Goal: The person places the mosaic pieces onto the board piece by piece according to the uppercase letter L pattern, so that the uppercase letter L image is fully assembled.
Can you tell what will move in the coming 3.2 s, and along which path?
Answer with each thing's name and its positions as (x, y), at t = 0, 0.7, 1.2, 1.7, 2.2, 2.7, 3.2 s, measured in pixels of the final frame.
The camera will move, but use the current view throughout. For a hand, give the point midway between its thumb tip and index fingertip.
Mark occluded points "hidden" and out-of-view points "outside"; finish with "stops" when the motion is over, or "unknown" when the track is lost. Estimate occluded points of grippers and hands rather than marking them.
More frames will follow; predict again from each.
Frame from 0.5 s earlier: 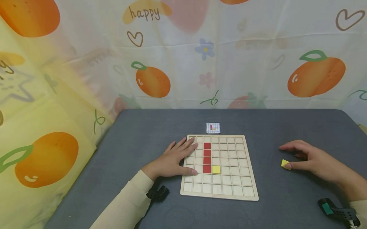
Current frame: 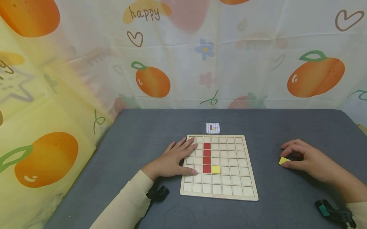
yellow square mosaic tile: (284, 162) (276, 157) (260, 161) (238, 169) (226, 170) stops
right hand: (276, 161) (268, 156) (254, 158) (234, 166) (222, 166) (221, 167) (220, 169)

